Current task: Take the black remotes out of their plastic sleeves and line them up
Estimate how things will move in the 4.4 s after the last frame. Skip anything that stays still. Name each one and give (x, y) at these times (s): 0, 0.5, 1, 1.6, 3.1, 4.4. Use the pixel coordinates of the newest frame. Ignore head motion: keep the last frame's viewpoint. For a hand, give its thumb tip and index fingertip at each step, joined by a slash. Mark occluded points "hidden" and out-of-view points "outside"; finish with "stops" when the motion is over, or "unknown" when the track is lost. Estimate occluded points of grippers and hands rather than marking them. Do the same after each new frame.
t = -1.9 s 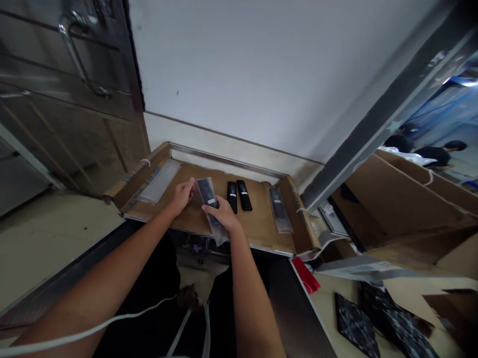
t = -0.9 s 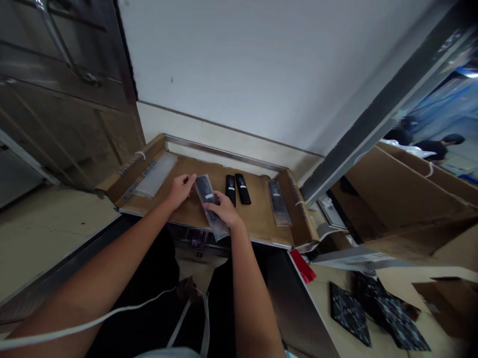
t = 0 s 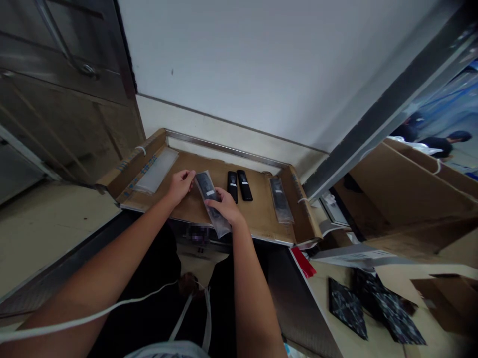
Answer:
black remote: (208, 193) (209, 193) (219, 177) (219, 186) (229, 184) (225, 186)
clear plastic sleeve: (212, 204) (213, 204) (218, 180) (220, 176) (204, 190) (206, 199)
left hand: (196, 172)/(193, 180) (197, 172)/(194, 181) (214, 150)/(211, 157) (219, 145)/(215, 149) (179, 159)/(176, 171) (188, 171)/(188, 178)
right hand: (206, 202)/(207, 193) (206, 202)/(207, 193) (211, 198)/(215, 188) (213, 199)/(214, 193) (222, 193)/(222, 183) (224, 207)/(225, 216)

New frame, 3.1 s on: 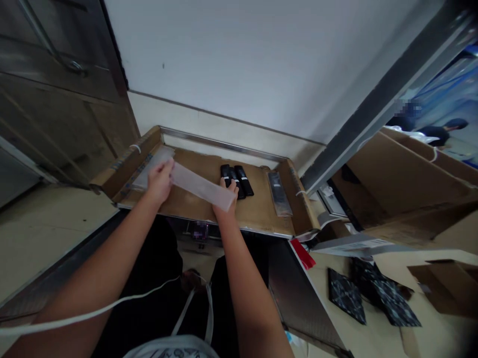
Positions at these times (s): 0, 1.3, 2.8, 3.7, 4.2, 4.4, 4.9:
clear plastic sleeve: (202, 186) (201, 194) hidden (153, 169) stops
clear plastic sleeve: (279, 194) (279, 194) (279, 194) (279, 194) (279, 194) (273, 186) (271, 183)
left hand: (174, 155)/(173, 168) (184, 168)/(185, 175) (201, 182)/(197, 187) (201, 185)/(200, 190) (201, 185)/(199, 188) (200, 185)/(199, 188) (199, 181)/(198, 185)
right hand: (219, 189)/(220, 178) (222, 202)/(224, 211) unknown

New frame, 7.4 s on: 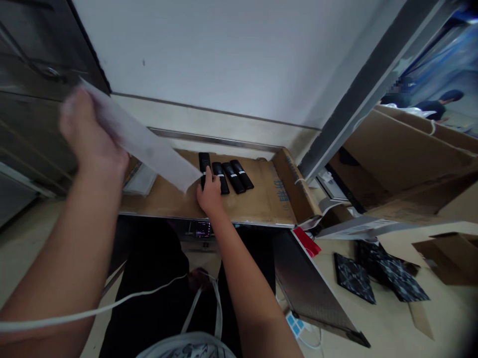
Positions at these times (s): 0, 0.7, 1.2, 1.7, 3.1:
black remote: (205, 170) (215, 174) (210, 176) (215, 175) (215, 176)
clear plastic sleeve: hidden (177, 203) (178, 205) (178, 205) (163, 173)
right hand: (202, 185)/(208, 168) (207, 186)/(203, 180) (208, 183)/(205, 182) (198, 180)/(195, 175) (196, 184)/(200, 194)

